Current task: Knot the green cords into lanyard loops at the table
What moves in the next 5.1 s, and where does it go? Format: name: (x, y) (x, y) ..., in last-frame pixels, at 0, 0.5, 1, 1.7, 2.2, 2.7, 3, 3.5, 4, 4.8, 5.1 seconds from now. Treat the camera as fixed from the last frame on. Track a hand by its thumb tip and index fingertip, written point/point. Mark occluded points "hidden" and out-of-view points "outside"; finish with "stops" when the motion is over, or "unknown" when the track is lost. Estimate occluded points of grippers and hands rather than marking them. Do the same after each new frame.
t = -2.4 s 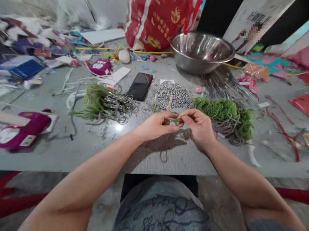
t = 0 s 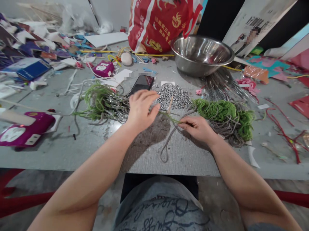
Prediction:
green cord: (170, 118) (174, 111) (161, 109) (161, 114) (157, 112) (154, 112) (156, 114) (154, 119) (148, 114) (167, 119) (168, 119)
left hand: (160, 106)/(161, 101) (165, 108)/(159, 116) (147, 87)/(146, 102) (154, 97)/(157, 98) (157, 100)/(162, 95) (150, 94)/(156, 85) (149, 93)/(152, 82) (138, 85)/(142, 89) (131, 81)/(133, 87) (173, 120)/(169, 125) (173, 119)/(164, 126)
right hand: (179, 125)/(178, 128) (187, 115)/(187, 117) (177, 124)/(176, 126) (175, 128)/(174, 130) (178, 113)/(175, 110) (152, 126)/(153, 128) (154, 128)/(155, 134) (156, 137)/(160, 141) (166, 119)/(165, 120) (171, 114)/(175, 116) (171, 115)/(172, 115)

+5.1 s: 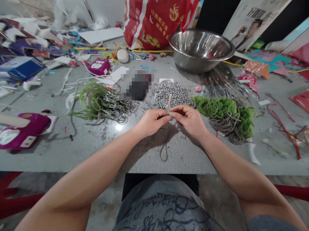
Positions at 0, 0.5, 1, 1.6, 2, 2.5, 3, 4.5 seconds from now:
gray cord: (167, 138) (167, 138) (166, 138) (166, 135) (171, 114) (184, 107) (179, 114) (168, 116)
left hand: (172, 117)/(163, 125) (172, 122)/(164, 127) (170, 110)/(163, 120) (160, 104)/(157, 111) (165, 109)/(163, 115) (167, 108)/(161, 115) (171, 110)/(164, 117) (172, 116)/(166, 125)
right hand: (169, 114)/(171, 113) (173, 115)/(169, 117) (171, 115)/(168, 106) (174, 121)/(176, 123) (175, 114)/(176, 116) (201, 95)/(198, 109) (204, 95)/(199, 110) (169, 121)/(163, 109)

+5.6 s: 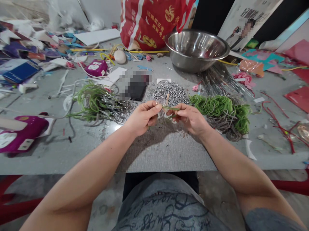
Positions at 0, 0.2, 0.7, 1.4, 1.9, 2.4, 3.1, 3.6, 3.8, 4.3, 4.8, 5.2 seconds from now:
green cord: (170, 111) (171, 104) (170, 112) (177, 111) (171, 116) (170, 115) (172, 117) (170, 112) (167, 111) (167, 110) (165, 105) (162, 103)
gray cord: (162, 114) (158, 110) (159, 117) (165, 117) (164, 121) (164, 122) (164, 123) (164, 121) (165, 119) (168, 117) (167, 119) (165, 117)
left hand: (165, 106)/(157, 112) (159, 102)/(154, 108) (165, 107)/(159, 114) (167, 113)/(162, 119) (169, 116)/(163, 119) (169, 114)/(162, 120) (172, 112)/(168, 118) (170, 108)/(167, 114) (167, 107)/(162, 115) (168, 107)/(160, 115) (163, 106)/(158, 114) (159, 103)/(155, 112)
right hand: (176, 113)/(174, 114) (185, 106)/(185, 109) (170, 122)/(167, 124) (170, 116)/(168, 112) (166, 122)/(167, 126) (168, 118)/(174, 127) (162, 123)/(166, 126) (164, 118)/(169, 119) (167, 117)/(171, 118) (173, 117)/(179, 118) (168, 123)/(172, 123) (166, 126)/(171, 126)

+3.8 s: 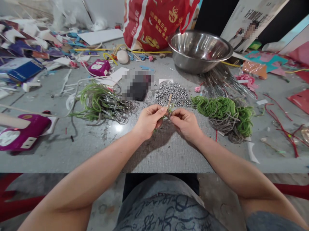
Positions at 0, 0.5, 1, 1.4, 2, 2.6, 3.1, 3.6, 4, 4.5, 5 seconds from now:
green cord: (169, 112) (170, 111) (167, 106) (165, 104) (166, 112) (166, 110) (170, 115) (175, 119) (177, 118) (178, 118) (173, 115)
gray cord: (167, 119) (170, 118) (169, 120) (167, 118) (160, 117) (157, 116) (166, 120) (170, 115) (171, 115) (172, 117) (169, 117)
left hand: (170, 108)/(164, 115) (170, 108)/(162, 116) (166, 106)/(160, 115) (161, 104)/(157, 112) (154, 100)/(152, 109) (159, 99)/(154, 108) (170, 110)/(166, 118) (173, 119)/(167, 121) (173, 116)/(167, 121) (174, 119)/(171, 123) (169, 110)/(166, 114)
right hand: (170, 118)/(173, 119) (175, 118)/(181, 119) (171, 124)/(174, 124) (168, 127)/(173, 127) (162, 136)/(166, 141) (162, 129)/(164, 124) (170, 114)/(173, 118) (175, 110)/(178, 117) (181, 106)/(184, 113) (177, 104)/(181, 111) (168, 102)/(173, 104)

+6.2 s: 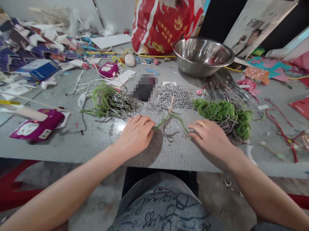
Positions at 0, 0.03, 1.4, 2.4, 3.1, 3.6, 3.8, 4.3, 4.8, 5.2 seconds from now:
gray cord: (167, 130) (167, 130) (172, 133) (172, 138) stops
left hand: (152, 130)/(154, 127) (154, 132)/(157, 130) (166, 140)/(162, 145) (174, 132)/(172, 115) (165, 134)/(171, 123) (166, 137)/(171, 124) (165, 136)/(171, 126) (164, 136)/(169, 130) (163, 137)/(166, 134) (167, 138)/(166, 132)
right hand: (190, 133)/(188, 131) (187, 133)/(185, 131) (177, 151)/(180, 153) (171, 132)/(172, 113) (176, 138)/(169, 123) (175, 138)/(171, 122) (175, 139)/(172, 123) (176, 139)/(170, 123) (175, 140)/(170, 127) (175, 143)/(171, 125)

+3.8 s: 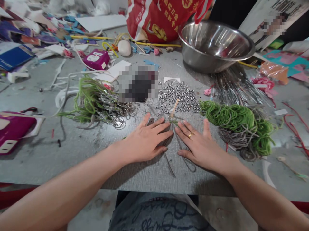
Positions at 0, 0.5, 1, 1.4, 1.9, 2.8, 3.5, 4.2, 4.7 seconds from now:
left hand: (166, 147)/(173, 134) (165, 147)/(170, 138) (164, 147)/(167, 143) (168, 151)/(167, 141) (171, 159)/(168, 150) (170, 154)/(174, 145) (170, 154)/(174, 145) (170, 154)/(169, 150) (170, 147)/(164, 146)
right hand: (178, 149)/(174, 130) (178, 149)/(172, 130) (178, 150)/(172, 134) (177, 155)/(173, 132) (186, 114)/(179, 110) (171, 93)/(166, 84) (172, 99)/(166, 98) (177, 89)/(175, 90) (168, 131)/(172, 132)

